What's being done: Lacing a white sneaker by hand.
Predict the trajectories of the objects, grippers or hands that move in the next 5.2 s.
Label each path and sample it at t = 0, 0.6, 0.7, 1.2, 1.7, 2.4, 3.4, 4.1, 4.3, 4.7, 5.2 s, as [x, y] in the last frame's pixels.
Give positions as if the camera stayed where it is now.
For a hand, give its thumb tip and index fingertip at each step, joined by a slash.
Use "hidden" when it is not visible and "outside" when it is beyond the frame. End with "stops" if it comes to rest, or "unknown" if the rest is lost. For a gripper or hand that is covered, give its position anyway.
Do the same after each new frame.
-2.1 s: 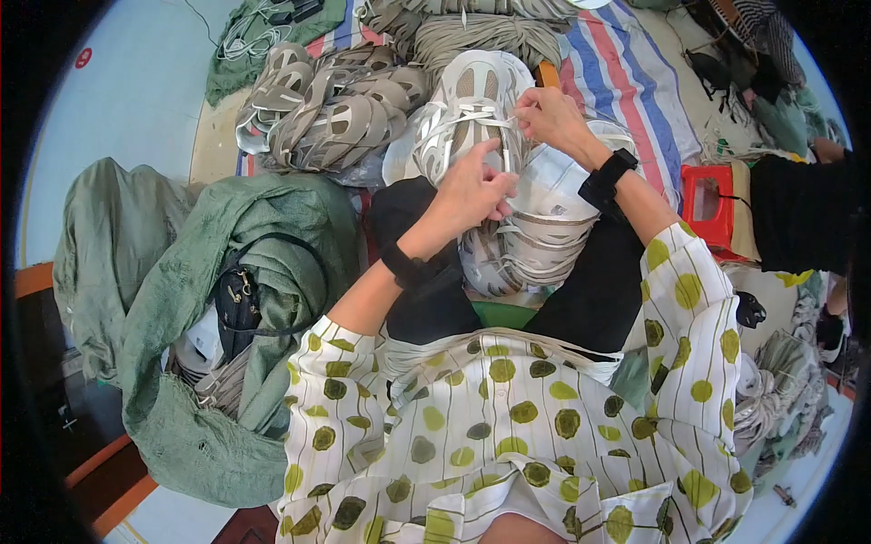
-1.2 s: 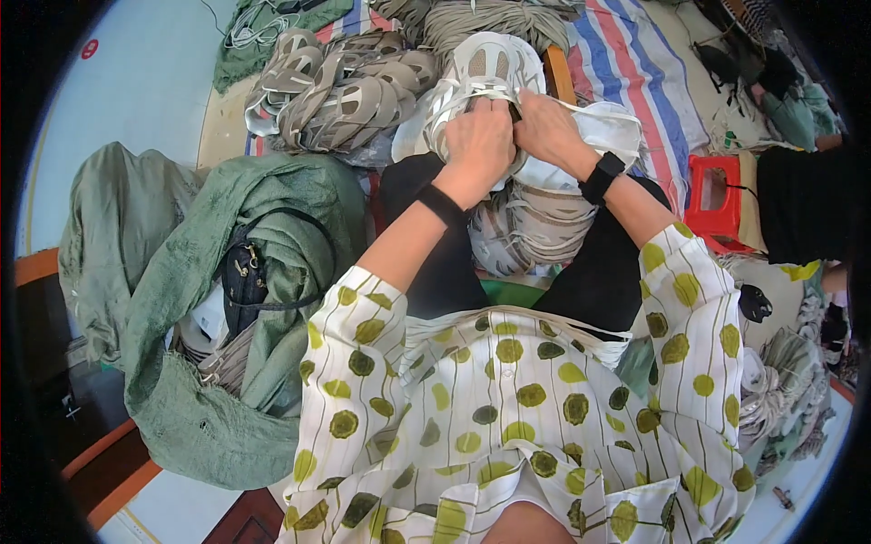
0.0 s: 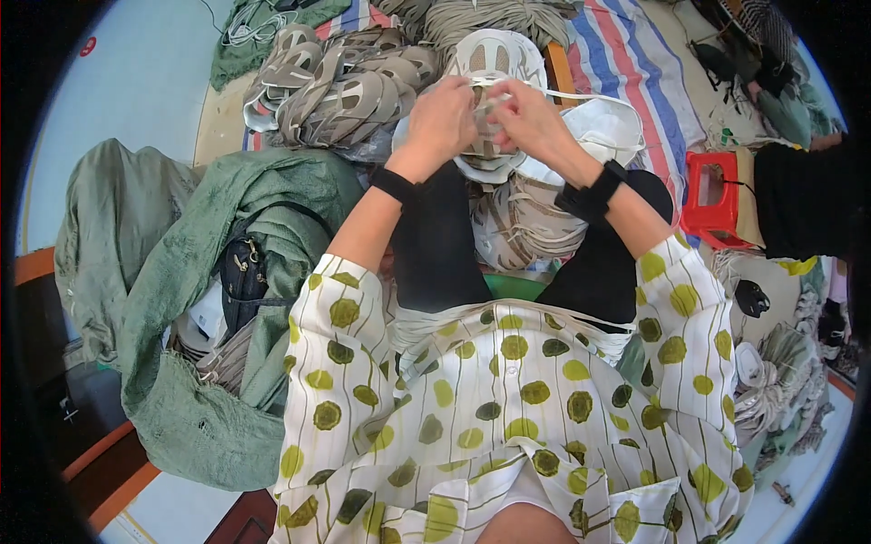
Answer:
white and beige sneaker upper: [490, 101] [493, 107] [490, 106] [510, 107] [495, 103] [491, 99] [486, 97] [487, 104] stops
left hand: [465, 112]/[469, 101] [465, 98]/[464, 101] [460, 101]/[457, 103] [380, 145]/[383, 150] [478, 80]/[471, 73] [458, 75]/[455, 68] [505, 151]/[491, 145] [347, 191]/[359, 202] [234, 182]/[242, 181] [270, 166]/[263, 152] [472, 93]/[469, 85]
right hand: [499, 110]/[488, 104] [479, 104]/[468, 98] [470, 98]/[463, 97] [575, 301]/[580, 299] [587, 268]/[580, 267] [761, 361]/[762, 356] [508, 94]/[514, 90] [508, 96]/[515, 103] [546, 100]/[553, 99] [517, 114]/[528, 109] [522, 124]/[532, 129]

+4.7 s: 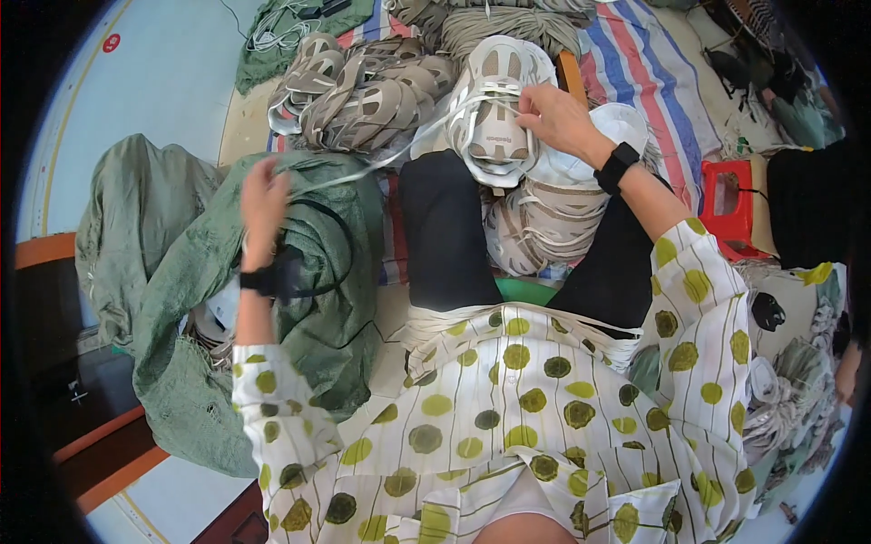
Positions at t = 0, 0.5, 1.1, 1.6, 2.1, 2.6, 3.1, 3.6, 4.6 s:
white shoelace: [495, 94] [495, 94] [484, 107] [489, 97] [483, 101] [491, 96] [489, 99] stops
left hand: [281, 173]/[275, 159] [474, 101]/[470, 92] [447, 120]/[449, 121] [137, 206]/[139, 201] [178, 133]/[184, 123] [512, 129]/[507, 129] [511, 130]/[512, 134] [507, 136]/[508, 149] [509, 140]/[514, 149]
right hand: [519, 120]/[530, 114] [524, 130]/[534, 134] [551, 135]/[545, 135] [804, 179]/[802, 153] [687, 70]/[672, 59] [549, 97]/[556, 95] [525, 97]/[524, 97] [527, 105]/[525, 106] [512, 100]/[512, 90]

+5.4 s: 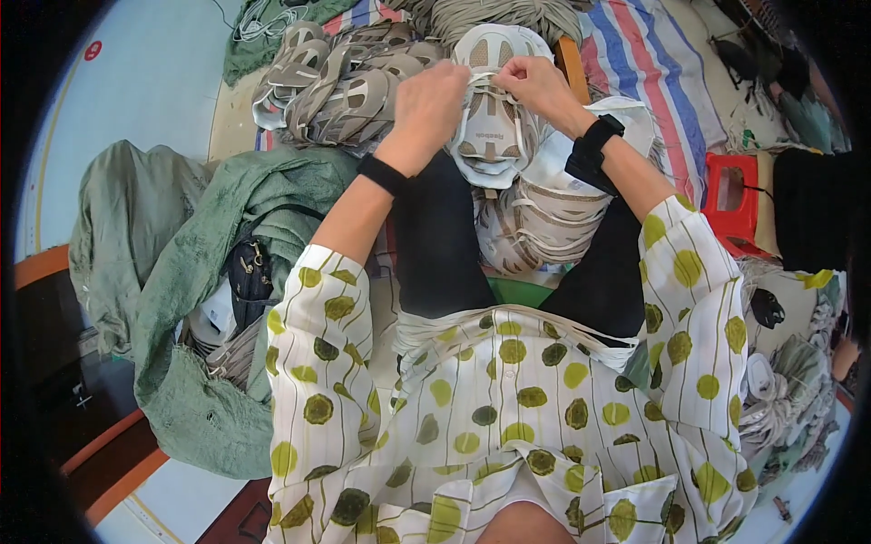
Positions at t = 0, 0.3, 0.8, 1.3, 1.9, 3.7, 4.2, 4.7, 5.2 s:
white shoelace: [485, 80] [494, 76] [491, 79] [491, 78] [497, 74] [496, 85] [501, 87] [497, 93] [488, 84]
left hand: [460, 92]/[461, 83] [470, 100]/[476, 90] [474, 93]/[463, 85] [459, 106]/[460, 87] [473, 103]/[475, 97] [462, 77]/[467, 59] [471, 72]/[468, 61] [485, 125]/[480, 119] [440, 175]/[441, 179]
right hand: [497, 81]/[505, 84] [499, 82]/[505, 86] [522, 84]/[529, 82] [511, 113]/[521, 110] [526, 128]/[519, 114] [544, 310]/[540, 323] [744, 310]/[734, 300] [578, 129]/[568, 126] [527, 84]/[519, 71]

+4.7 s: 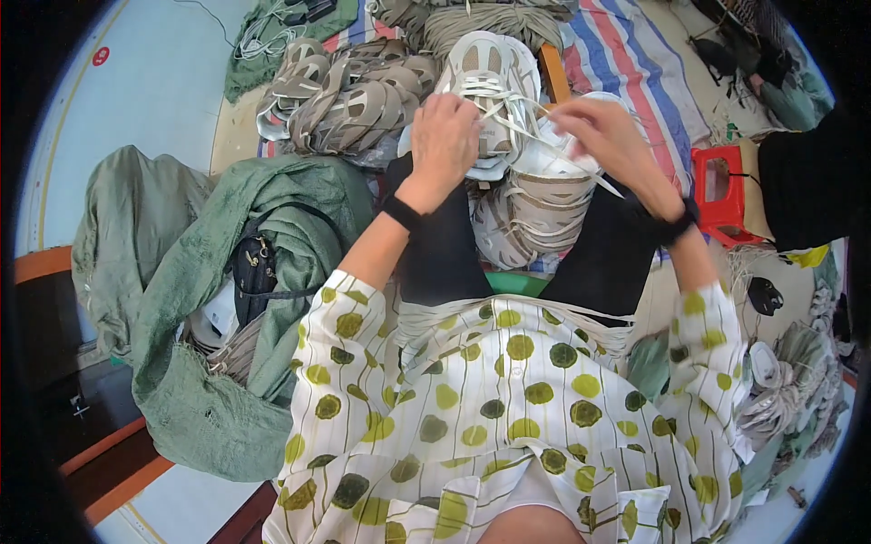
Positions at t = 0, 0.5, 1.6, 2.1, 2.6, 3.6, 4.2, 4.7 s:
white shoelace: [490, 97] [479, 90] [491, 93] [496, 85] [487, 85] [484, 89] [482, 88] [473, 85]
left hand: [480, 126]/[475, 119] [439, 169]/[440, 174] [467, 104]/[470, 90] [418, 53]/[422, 49] [89, 140]/[95, 124] [515, 129]/[504, 109] [465, 120]/[460, 114] [445, 94]/[447, 83]
right hand: [564, 122]/[555, 121] [517, 88]/[509, 76] [587, 117]/[572, 116] unknown

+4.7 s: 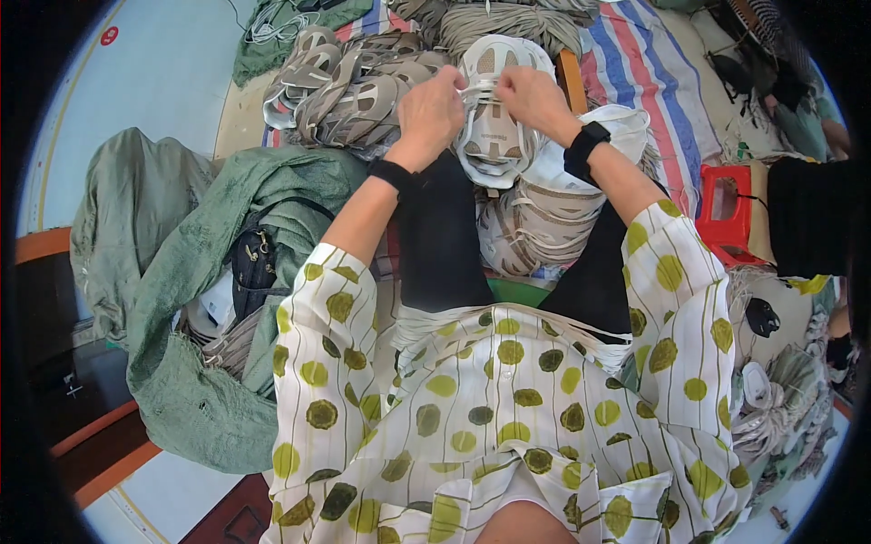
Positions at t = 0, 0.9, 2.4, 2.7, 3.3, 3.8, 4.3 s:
left hand: [454, 97]/[456, 86] [461, 122]/[465, 107] [501, 211]/[505, 208] stops
right hand: [499, 92]/[505, 92] [527, 124]/[528, 116] [520, 110]/[513, 103] [515, 105]/[513, 96] [519, 112]/[516, 101] [515, 109]/[511, 103] [497, 112]/[503, 102]

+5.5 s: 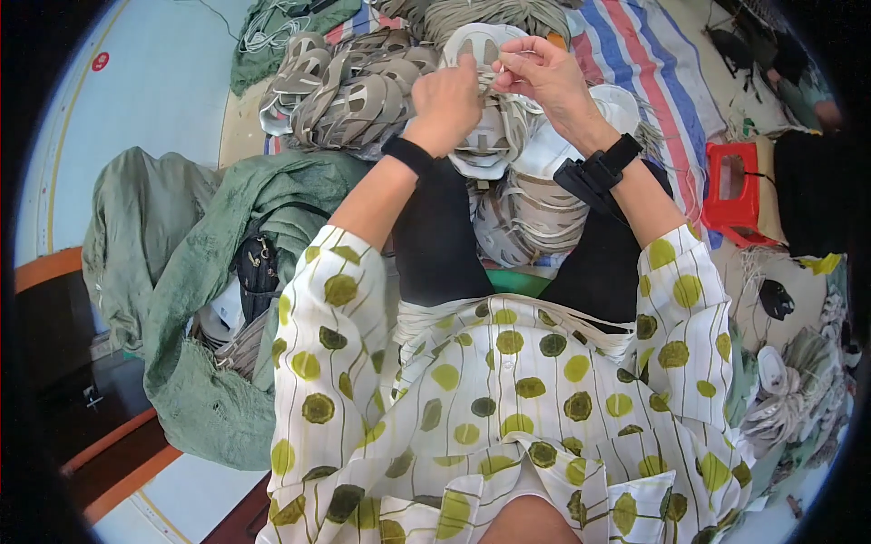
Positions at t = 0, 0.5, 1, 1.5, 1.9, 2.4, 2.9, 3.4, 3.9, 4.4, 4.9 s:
white shoelace: [491, 78] [491, 81] [493, 83] [490, 82] [491, 84] [481, 89] [478, 89] [492, 88] [487, 92] [498, 92] [473, 90]
left hand: [465, 93]/[464, 75] [471, 100]/[478, 84] [479, 99]/[478, 83] [479, 98]/[479, 83] [477, 105]/[473, 79] [465, 119]/[459, 107] [455, 144]/[452, 133] [472, 82]/[474, 75] [449, 76]/[450, 74] [486, 99]/[478, 95] [462, 154]/[456, 152]
right hand: [507, 55]/[500, 50] [510, 92]/[512, 83] [516, 120]/[519, 114] [504, 105]/[512, 101] [513, 100]/[526, 103] [519, 102]/[523, 104] [553, 95]/[558, 96] [582, 154]/[570, 171] [764, 269]/[756, 272] [637, 176]/[632, 175] [511, 97]/[512, 88]

